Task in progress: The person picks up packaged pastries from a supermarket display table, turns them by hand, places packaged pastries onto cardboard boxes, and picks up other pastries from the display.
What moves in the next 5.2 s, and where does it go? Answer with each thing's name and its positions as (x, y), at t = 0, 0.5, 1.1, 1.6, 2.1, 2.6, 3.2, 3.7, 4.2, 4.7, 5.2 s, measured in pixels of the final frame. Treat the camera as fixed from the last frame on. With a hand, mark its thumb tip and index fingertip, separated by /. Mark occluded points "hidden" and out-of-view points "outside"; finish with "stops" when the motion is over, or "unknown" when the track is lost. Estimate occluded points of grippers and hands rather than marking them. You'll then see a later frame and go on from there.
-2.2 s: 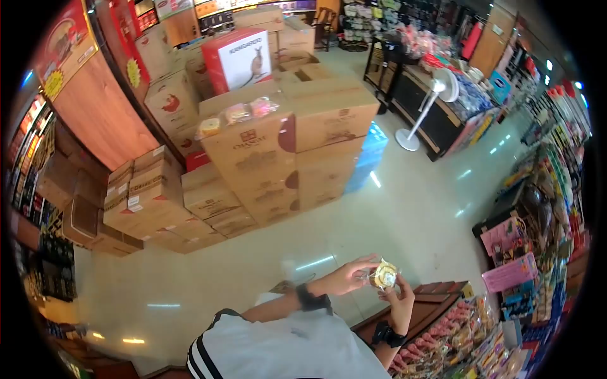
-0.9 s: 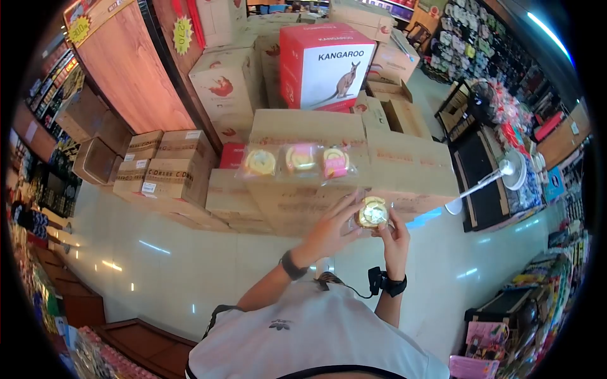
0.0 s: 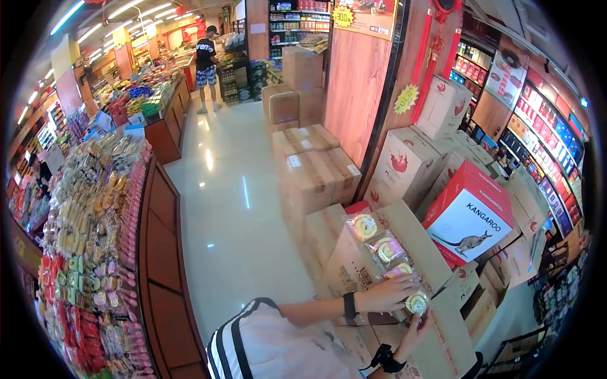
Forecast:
left hand: (403, 307)/(417, 291) (400, 307)/(412, 290) (336, 309)/(345, 298) (285, 296)/(296, 292) (255, 372)/(266, 375) outside outside (129, 352)/(128, 353) (107, 304)/(105, 306) (110, 288)/(106, 293) (117, 292)/(109, 301)
right hand: (418, 315)/(429, 307) (431, 322)/(440, 317) (415, 342)/(420, 338) (311, 343)/(323, 342) outside outside outside (114, 343)/(114, 346) (102, 291)/(103, 294) (105, 274)/(105, 276) (108, 285)/(105, 285)

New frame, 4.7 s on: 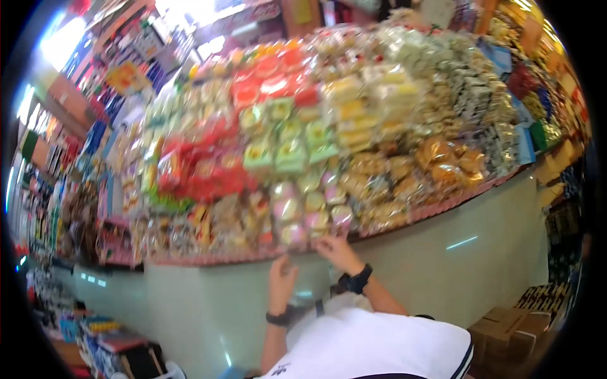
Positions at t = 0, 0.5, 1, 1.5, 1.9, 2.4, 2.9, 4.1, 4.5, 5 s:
swirl cake roll with pink label: (293, 234) (293, 234) (287, 235) (286, 238) (306, 232) (324, 226) (328, 226) (248, 296) (238, 316) (208, 340)
left hand: (296, 268)/(287, 255) (302, 249)/(285, 230) (280, 249)/(274, 236) (280, 253)/(274, 237) (296, 248)/(291, 227) (315, 246)/(308, 221) (324, 247)/(310, 220) (249, 320)/(230, 297) (238, 338)/(219, 317) (217, 360)/(195, 344)
right hand: (318, 247)/(316, 241) (303, 245)/(304, 234) (294, 251)/(295, 239) (288, 255)/(294, 239) (309, 248)/(318, 228) (330, 242)/(338, 221) (341, 237)/(342, 216) (251, 314)/(244, 297) (240, 334)/(232, 319) (209, 356)/(200, 344)

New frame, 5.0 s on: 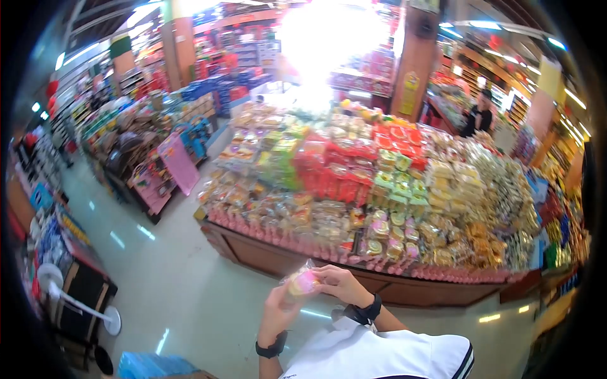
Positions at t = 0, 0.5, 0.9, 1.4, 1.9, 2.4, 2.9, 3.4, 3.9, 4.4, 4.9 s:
swirl cake roll with pink label: (303, 282) (248, 291) (236, 271) (248, 259) (243, 310) outside outside outside hidden hidden hidden
left hand: (299, 306)/(289, 280) (256, 316)/(232, 297) (249, 289)/(219, 277) (264, 272)/(237, 266) (266, 322)/(234, 323) outside outside unknown
right hand: (317, 288)/(312, 274) (261, 292)/(253, 281) (251, 269)/(239, 257) (261, 252)/(248, 246) (256, 299)/(238, 298) outside outside outside unknown

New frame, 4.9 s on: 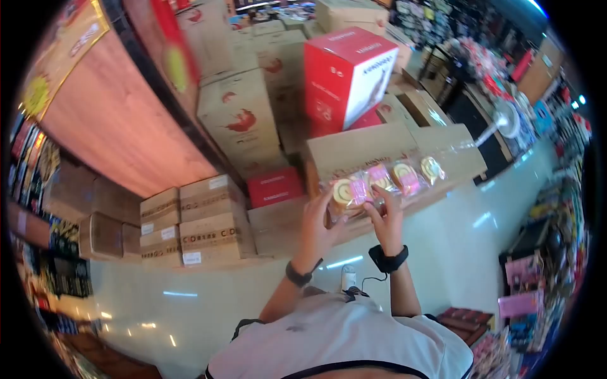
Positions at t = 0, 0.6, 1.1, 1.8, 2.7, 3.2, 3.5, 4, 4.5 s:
left hand: (344, 220)/(332, 188) (380, 250)/(385, 231) (438, 349)/(448, 344) outside outside outside outside outside outside
right hand: (365, 206)/(377, 186) (418, 255)/(421, 245) (443, 369)/(444, 364) outside outside outside outside outside outside

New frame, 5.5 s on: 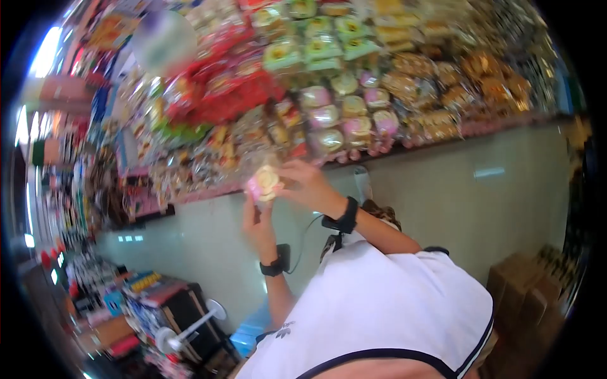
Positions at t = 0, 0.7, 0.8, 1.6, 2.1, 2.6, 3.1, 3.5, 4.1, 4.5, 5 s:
swirl cake roll with pink label: (264, 183) (232, 275) (226, 284) (202, 310) (213, 326) (266, 372) outside outside outside stops
left hand: (268, 204)/(249, 190) (244, 293)/(220, 287) (239, 301)/(216, 296) (211, 319)/(198, 323) (220, 332)/(211, 341) (274, 378)/outside outside outside outside stops
right hand: (277, 193)/(275, 169) (245, 286)/(231, 271) (239, 294)/(223, 281) (204, 311)/(192, 305) (211, 322)/(202, 320) (261, 368)/(255, 368) outside outside outside outside outside

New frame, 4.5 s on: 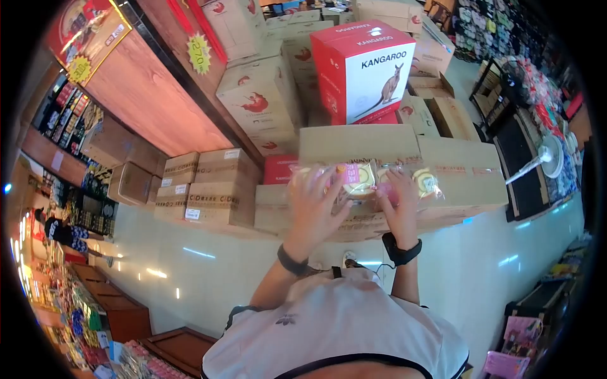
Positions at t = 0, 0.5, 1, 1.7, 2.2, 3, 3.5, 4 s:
left hand: (345, 202)/(343, 175) (329, 256)/(330, 225) (359, 313)/(375, 294) outside outside outside outside outside
right hand: (380, 193)/(388, 176) (367, 247)/(374, 237) (385, 327)/(394, 322) outside outside outside outside outside

